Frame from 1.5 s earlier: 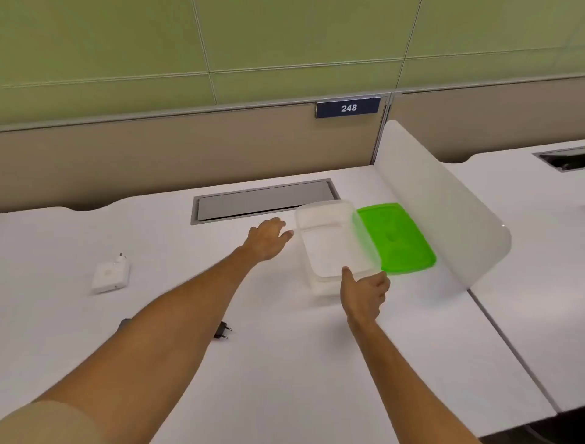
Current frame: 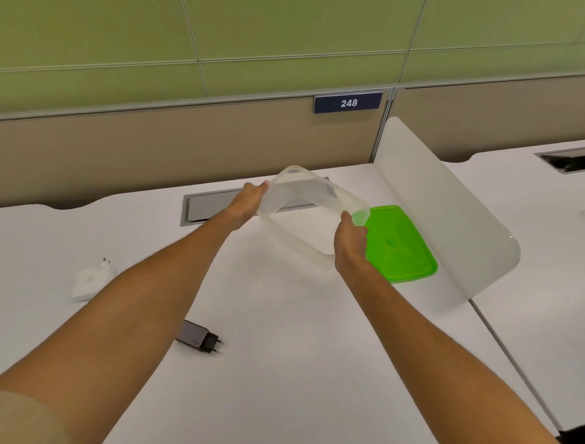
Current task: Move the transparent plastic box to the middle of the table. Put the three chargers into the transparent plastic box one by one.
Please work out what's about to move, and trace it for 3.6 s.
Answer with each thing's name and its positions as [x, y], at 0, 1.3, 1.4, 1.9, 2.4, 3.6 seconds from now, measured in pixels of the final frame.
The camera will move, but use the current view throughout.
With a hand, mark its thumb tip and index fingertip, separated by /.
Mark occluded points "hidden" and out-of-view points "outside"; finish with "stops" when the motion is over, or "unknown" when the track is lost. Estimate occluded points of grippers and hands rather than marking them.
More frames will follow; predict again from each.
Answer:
transparent plastic box: [311, 212] [244, 248] stops
dark gray charger: [197, 337] [197, 337] [197, 337] [197, 337] [197, 337] [188, 301]
left hand: [265, 179]/[260, 192] [187, 251]/[194, 266] [186, 251]/[194, 266] [175, 275]/[181, 278] [145, 325]/[138, 312] [182, 325]/[173, 304]
right hand: [345, 210]/[352, 224] [290, 212]/[289, 224] [290, 213]/[290, 225] [269, 214]/[283, 201] [189, 313]/[187, 294] [174, 307]/[191, 296]

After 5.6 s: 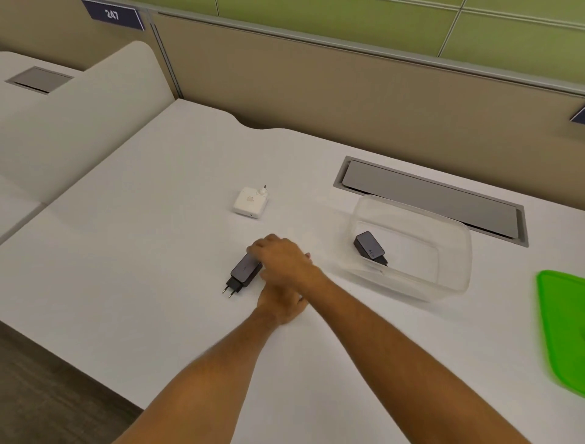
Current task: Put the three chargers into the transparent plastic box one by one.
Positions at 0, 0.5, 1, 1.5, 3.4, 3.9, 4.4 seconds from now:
dark gray charger: [243, 272] [273, 245] [306, 215] [414, 237] [420, 271] stops
white square charger: [250, 201] [250, 201] [250, 201] [250, 201] [250, 201] [247, 202] [257, 218]

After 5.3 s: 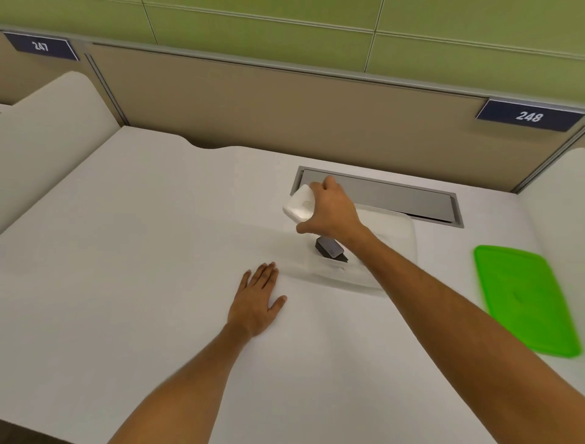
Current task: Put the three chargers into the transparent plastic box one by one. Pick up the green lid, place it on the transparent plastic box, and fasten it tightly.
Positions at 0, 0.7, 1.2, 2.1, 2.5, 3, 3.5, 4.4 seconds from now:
green plastic lid: [523, 298] [523, 298] [523, 298] [523, 298] [523, 298] [524, 297] [524, 297] [478, 204]
white square charger: [300, 204] [325, 224] [341, 236] [343, 240] [343, 240] [343, 240] [343, 240] hidden
left hand: [282, 294]/[273, 266] [282, 294]/[273, 267] [282, 294]/[273, 267] [283, 294]/[272, 270] [286, 296]/[273, 269] [331, 347]/[327, 315] [398, 363]/[402, 333] [405, 242]/[392, 213]
right hand: [296, 230]/[312, 190] [357, 257]/[359, 217] [341, 258]/[348, 226] [416, 227]/[418, 218] [496, 304]/[495, 293] [519, 356]/[516, 336] [526, 350]/[520, 343] [567, 214]/[562, 203]

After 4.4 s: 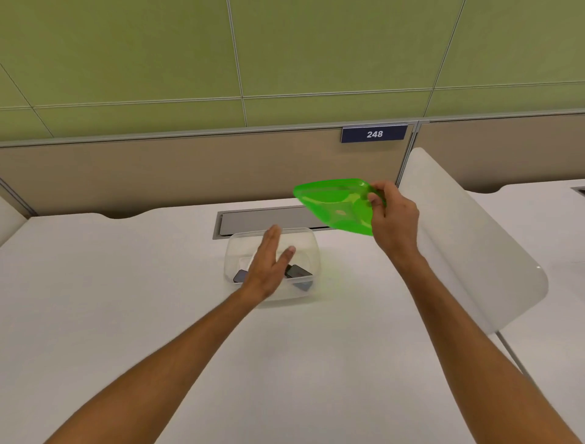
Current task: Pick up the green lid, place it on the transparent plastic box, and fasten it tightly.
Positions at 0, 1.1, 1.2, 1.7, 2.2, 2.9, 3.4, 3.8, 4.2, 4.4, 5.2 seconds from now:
green plastic lid: [342, 204] [270, 238] [269, 245] [272, 256] [275, 257] [277, 260] [277, 262] [275, 261] stops
left hand: [291, 247]/[279, 228] [228, 244]/[219, 236] [228, 249]/[222, 242] [232, 263]/[228, 256] [231, 250]/[223, 245] [232, 231]/[233, 234] [235, 236]/[234, 232] [231, 233]/[231, 241] [230, 269]/[229, 291] [230, 271]/[230, 289] [249, 265]/[228, 249]
right hand: [376, 195]/[373, 189] [310, 218]/[311, 208] [308, 225]/[312, 216] [308, 236]/[310, 226] [305, 232]/[313, 227] [305, 222]/[305, 237] [305, 223]/[303, 235] [305, 221]/[309, 241] [308, 247]/[320, 280] [310, 259]/[315, 286] [308, 265]/[319, 273]

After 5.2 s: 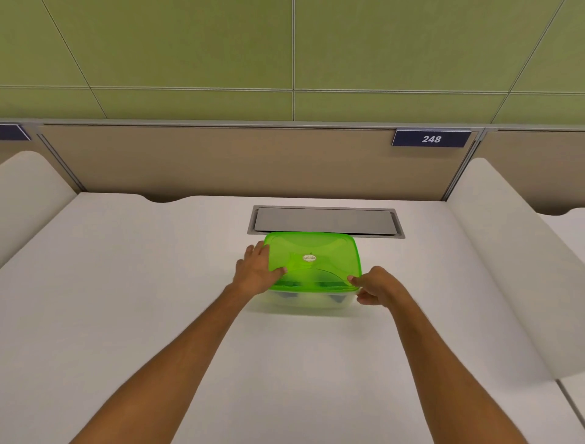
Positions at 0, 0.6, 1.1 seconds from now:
left hand: [286, 269]/[266, 249] [301, 278]/[278, 251] [301, 277]/[278, 250]

